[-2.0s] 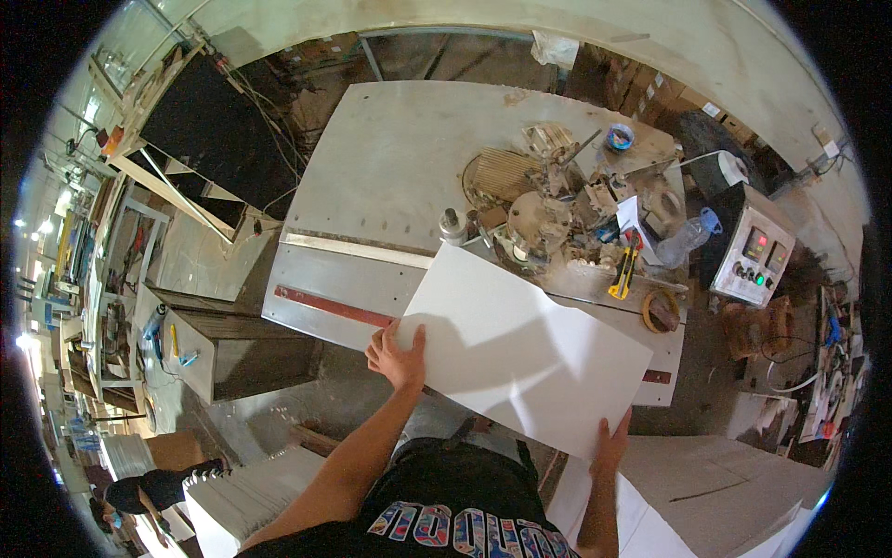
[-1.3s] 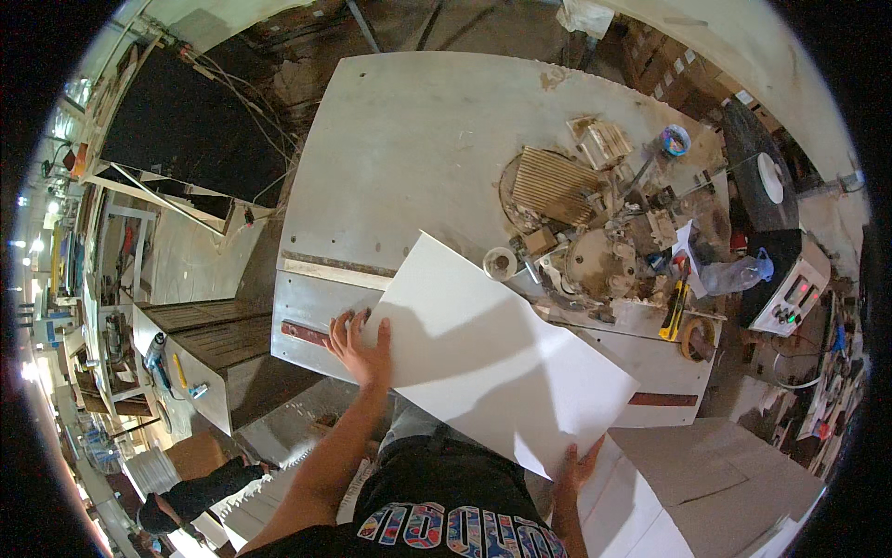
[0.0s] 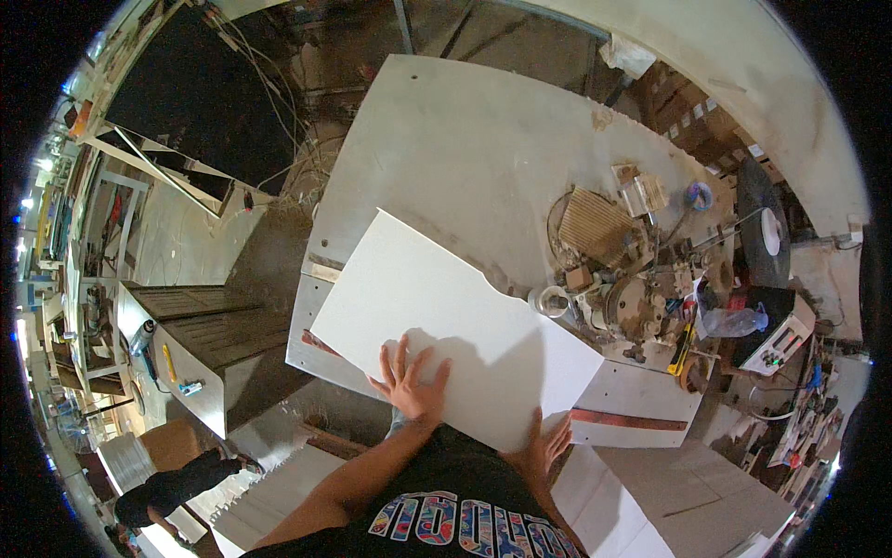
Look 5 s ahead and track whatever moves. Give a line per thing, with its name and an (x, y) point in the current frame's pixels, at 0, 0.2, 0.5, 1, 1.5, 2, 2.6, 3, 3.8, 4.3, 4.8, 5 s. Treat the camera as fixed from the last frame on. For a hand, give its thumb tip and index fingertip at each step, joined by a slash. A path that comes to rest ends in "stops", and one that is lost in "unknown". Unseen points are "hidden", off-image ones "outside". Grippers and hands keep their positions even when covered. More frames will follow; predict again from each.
white notched panel: (453, 335) (441, 327) (422, 330) (385, 328) (348, 332) (338, 401) outside outside outside outside outside outside
left hand: (447, 367)/(430, 353) (430, 353)/(409, 337) (382, 329)/(348, 311) (300, 299)/(278, 298) (274, 322)/(268, 333) (282, 412)/(289, 417) outside outside outside outside outside outside
right hand: (494, 447)/(539, 410) (485, 438)/(528, 400) (474, 428)/(513, 387) (457, 420)/(487, 372) (466, 374)/(502, 340) (486, 308)/(484, 310) (369, 370)/(371, 350) (301, 521)/(290, 484) outside outside outside outside

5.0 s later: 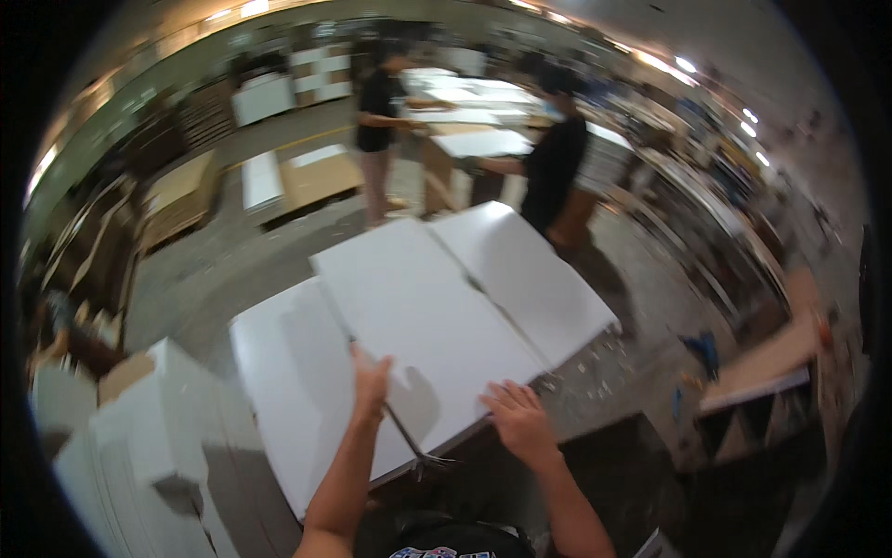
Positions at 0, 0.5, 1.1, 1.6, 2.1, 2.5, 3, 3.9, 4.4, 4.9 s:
white notched panel: (418, 321) (477, 361) hidden hidden hidden hidden hidden hidden hidden hidden
left hand: (389, 358)/(357, 343) (564, 427)/(560, 382) outside outside unknown
right hand: (494, 417)/(484, 399) (554, 532)/(563, 518) outside outside unknown

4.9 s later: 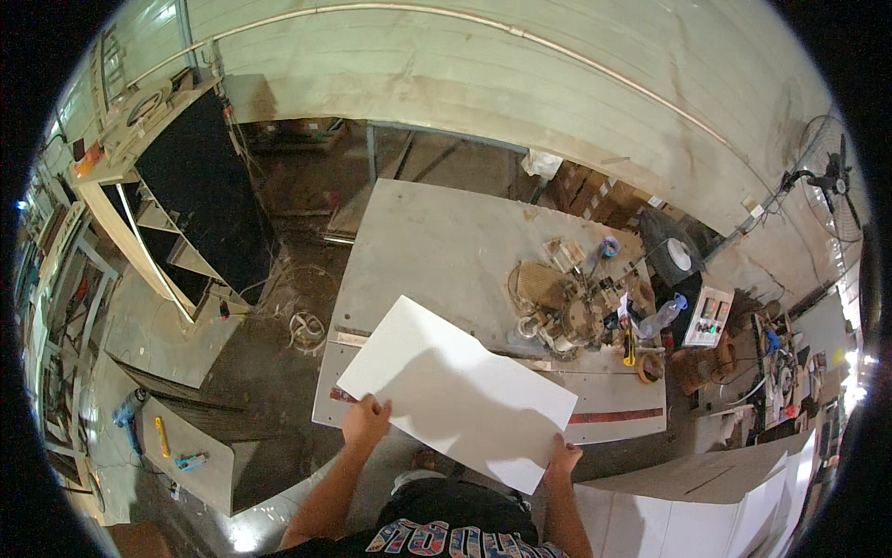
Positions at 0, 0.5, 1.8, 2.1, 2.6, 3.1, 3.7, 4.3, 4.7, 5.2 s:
white notched panel: (457, 393) (463, 394) (461, 390) (461, 393) (508, 408) (566, 423) (531, 414) (500, 402) (473, 400) (442, 392)
left hand: (388, 413)/(373, 402) (371, 373)/(350, 357) (369, 371)/(351, 356) (366, 370)/(347, 354) (424, 401)/(398, 388) (513, 433)/(483, 422) (469, 409)/(440, 401) (423, 387)/(388, 380) (495, 419)/(474, 409) (458, 409)/(437, 400)
right hand: (555, 435)/(562, 437) (552, 428)/(562, 429) (556, 422)/(552, 427) (529, 437)/(524, 439) (569, 453)/(570, 451) (628, 459)/(638, 443) (601, 459)/(617, 443) (572, 460)/(590, 445) (535, 482)/(563, 441) (511, 475)/(532, 433)

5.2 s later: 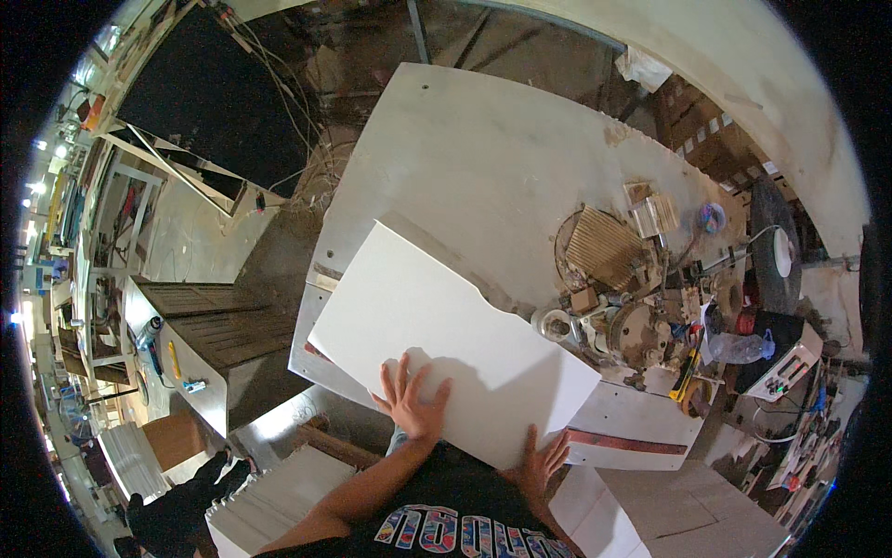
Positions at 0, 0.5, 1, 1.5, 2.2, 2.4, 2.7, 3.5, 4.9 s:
white notched panel: (449, 346) (419, 329) (395, 321) (374, 311) (419, 396) (424, 395) (418, 406) (412, 431) (411, 437)
left hand: (450, 386)/(428, 369) (374, 333)/(336, 312) (308, 294)/(274, 281) (271, 311)/(269, 317) (234, 330)/(248, 305) (228, 328)/(251, 315) (226, 335)/(252, 327) (222, 335)/(249, 329) (250, 350)/(244, 318)
right hand: (493, 465)/(533, 428) (470, 442)/(508, 404) (449, 429)/(483, 382) (521, 344)/(514, 333) (598, 399)/(593, 394) (598, 395)/(594, 402) (595, 405)/(590, 416) (411, 437)/(433, 397) (423, 444)/(447, 413)

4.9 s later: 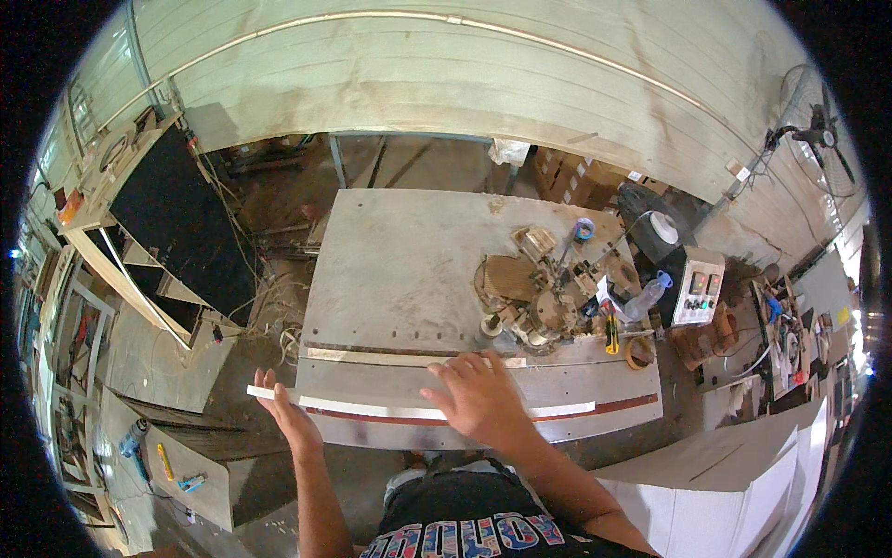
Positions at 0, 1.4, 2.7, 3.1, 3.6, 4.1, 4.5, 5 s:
white notched panel: (418, 413) (413, 412) (421, 398) (426, 391) (432, 401) (431, 397) (429, 394) (428, 389)
left hand: (275, 384)/(260, 370) (275, 390)/(270, 381) (275, 368)/(268, 361) (272, 361)/(263, 356) (267, 370)/(266, 367) (268, 366)/(264, 357) (267, 361)/(260, 354) (272, 354)/(261, 349)
right hand: (430, 395)/(438, 368) (428, 395)/(432, 371) (371, 407)/(379, 354) (397, 398)/(403, 344) (501, 401)/(503, 357) (522, 390)/(530, 356) (486, 410)/(490, 369) (526, 387)/(537, 353)

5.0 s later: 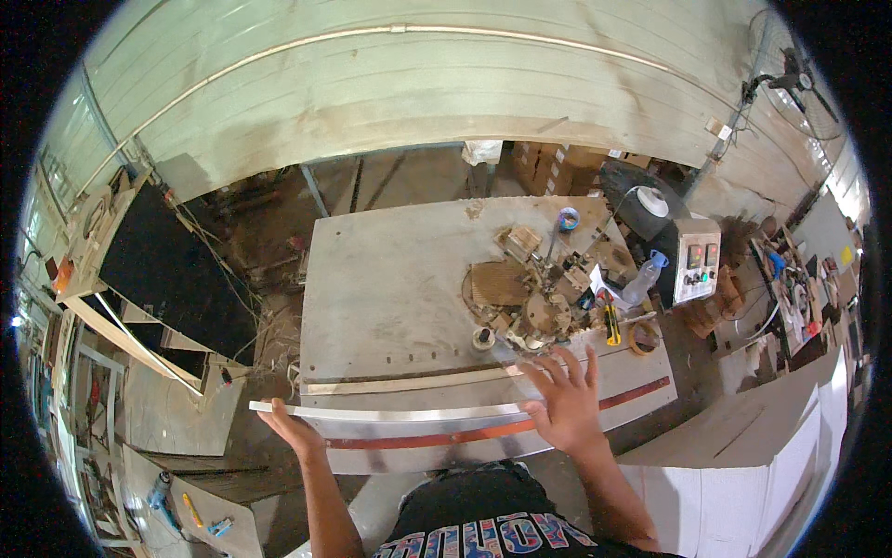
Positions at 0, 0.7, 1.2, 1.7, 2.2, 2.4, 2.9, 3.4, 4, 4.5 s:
white notched panel: (424, 416) (420, 412) (435, 413) (420, 428) (422, 402) (423, 386) (433, 484) outside outside outside
left hand: (270, 399)/(261, 394) (275, 392)/(266, 384) (263, 397)/(270, 396) (255, 404)/(273, 401) (340, 409)/(312, 401) (339, 414)/(313, 413) outside outside outside outside
right hand: (520, 403)/(529, 365) (396, 437)/(391, 378) (610, 387)/(588, 369) (593, 400)/(568, 392) (549, 372)/(533, 374) (531, 352)/(518, 354) (470, 368)/(459, 362) (444, 492)/(430, 471) outside outside

